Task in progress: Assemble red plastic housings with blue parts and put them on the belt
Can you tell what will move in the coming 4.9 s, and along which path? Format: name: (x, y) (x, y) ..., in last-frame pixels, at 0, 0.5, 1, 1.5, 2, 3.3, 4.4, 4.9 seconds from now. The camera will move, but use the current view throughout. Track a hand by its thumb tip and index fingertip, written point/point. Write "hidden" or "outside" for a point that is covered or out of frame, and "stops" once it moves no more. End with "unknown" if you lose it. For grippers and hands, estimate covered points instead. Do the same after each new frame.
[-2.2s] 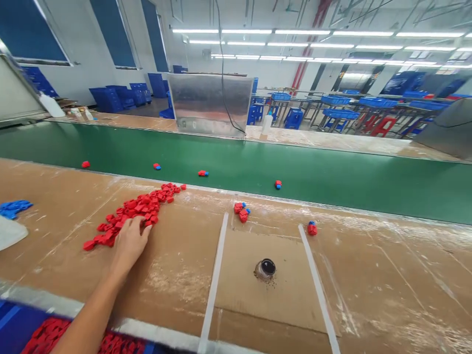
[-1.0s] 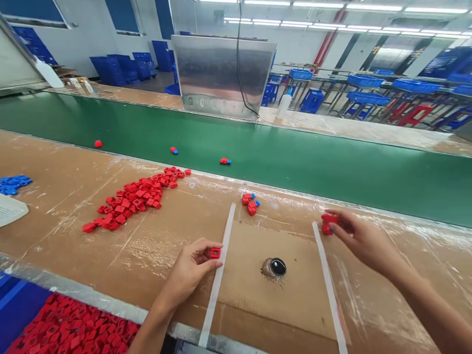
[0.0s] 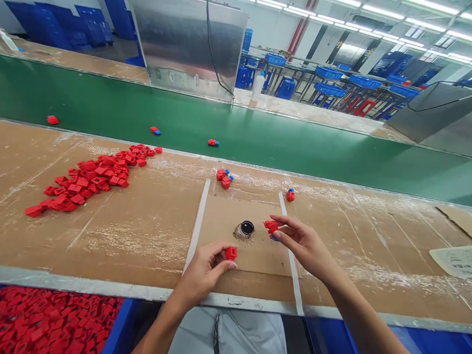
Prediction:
red and blue plastic part: (272, 228) (257, 231) (253, 232) (252, 233) (251, 231) (227, 266) (240, 274) hidden
red square housing: (231, 254) (228, 257) (229, 259) (229, 259) (228, 259) (226, 264) (231, 270) hidden
left hand: (236, 262)/(239, 251) (233, 267)/(236, 258) (232, 269)/(236, 267) (232, 268)/(235, 266) (230, 269)/(234, 268) (230, 272)/(237, 272) (229, 272)/(232, 251) (106, 196)/(109, 192)
right hand: (275, 231)/(268, 218) (263, 233)/(255, 226) (260, 234)/(252, 228) (260, 235)/(252, 228) (258, 234)/(251, 226) (241, 270)/(230, 264) (249, 277)/(243, 270) unknown

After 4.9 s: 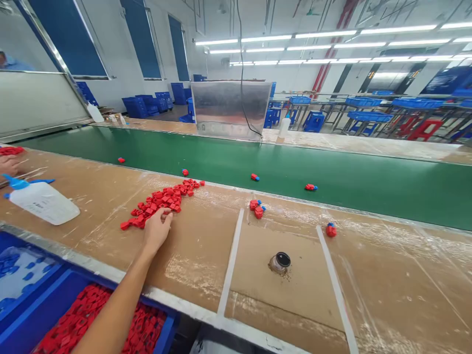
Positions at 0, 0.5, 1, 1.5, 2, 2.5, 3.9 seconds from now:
red and blue plastic part: (311, 187) (311, 187) (330, 190) (339, 251) (308, 258) (297, 258) (275, 277)
red square housing: hidden (179, 210) (217, 230) (255, 255) (263, 274) (265, 277) (266, 282)
left hand: (171, 215)/(172, 212) (183, 207)/(179, 212) (220, 228)/(220, 226) (259, 261)/(258, 255) (270, 283)/(270, 276) (273, 287)/(270, 281) (274, 292)/(280, 283)

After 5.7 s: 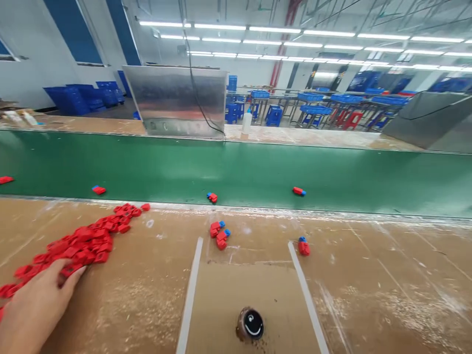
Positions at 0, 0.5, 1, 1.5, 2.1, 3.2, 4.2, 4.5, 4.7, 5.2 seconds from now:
red and blue plastic part: (299, 191) (310, 197) (360, 259) outside outside outside outside outside outside outside
red square housing: hidden (129, 323) (159, 350) outside outside outside outside outside outside outside

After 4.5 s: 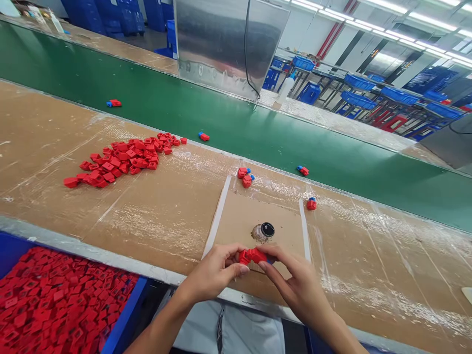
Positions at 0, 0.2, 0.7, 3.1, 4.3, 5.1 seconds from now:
red and blue plastic part: (260, 257) (257, 258) (248, 260) hidden hidden hidden
red and blue plastic part: (303, 171) (303, 171) (303, 171) (338, 189) (290, 230) (285, 229)
red square housing: hidden hidden hidden (204, 221) (235, 241) (237, 242)
left hand: (250, 268)/(255, 265) (251, 270)/(256, 266) (245, 267)/(249, 271) (213, 226)/(209, 223) (242, 249)/(242, 244) (243, 250)/(243, 245)
right hand: (264, 261)/(257, 251) (261, 264)/(254, 256) (256, 265)/(243, 262) (331, 186)/(334, 188) (289, 234)/(284, 227) (284, 234)/(278, 227)

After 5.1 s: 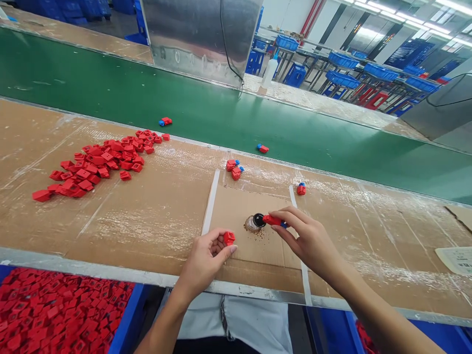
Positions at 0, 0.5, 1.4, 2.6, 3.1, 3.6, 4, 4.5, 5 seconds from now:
red and blue plastic part: (274, 220) (269, 234) (242, 254) hidden hidden hidden hidden hidden hidden
red and blue plastic part: (263, 148) (263, 148) (263, 148) (263, 148) (263, 148) (332, 107) (308, 209) (286, 219) (269, 221)
red square housing: (229, 238) (240, 248) (235, 254) hidden hidden hidden hidden hidden hidden
red square housing: hidden hidden hidden hidden hidden hidden (244, 232) (243, 246) (244, 248)
left hand: (236, 245)/(235, 240) (247, 261)/(248, 250) (239, 265)/(246, 267) unknown
right hand: (274, 225)/(268, 218) (272, 239)/(266, 229) (249, 259)/(239, 259) unknown

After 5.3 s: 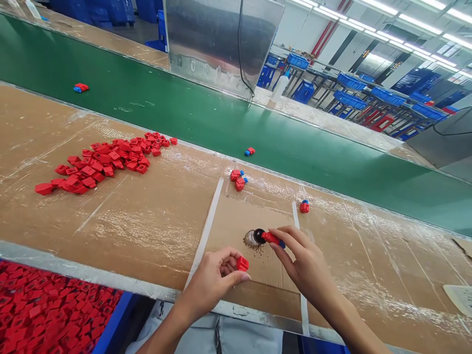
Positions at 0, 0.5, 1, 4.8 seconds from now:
red and blue plastic part: (273, 239) (272, 248) (257, 262) hidden
red and blue plastic part: (250, 151) (250, 151) (250, 151) (348, 280)
left hand: (250, 275)/(246, 268) (249, 274)/(248, 267) (251, 277)/(250, 268) (166, 223)/(170, 217)
right hand: (275, 242)/(268, 232) (274, 254)/(267, 243) (260, 268)/(253, 255) (340, 276)/(344, 263)

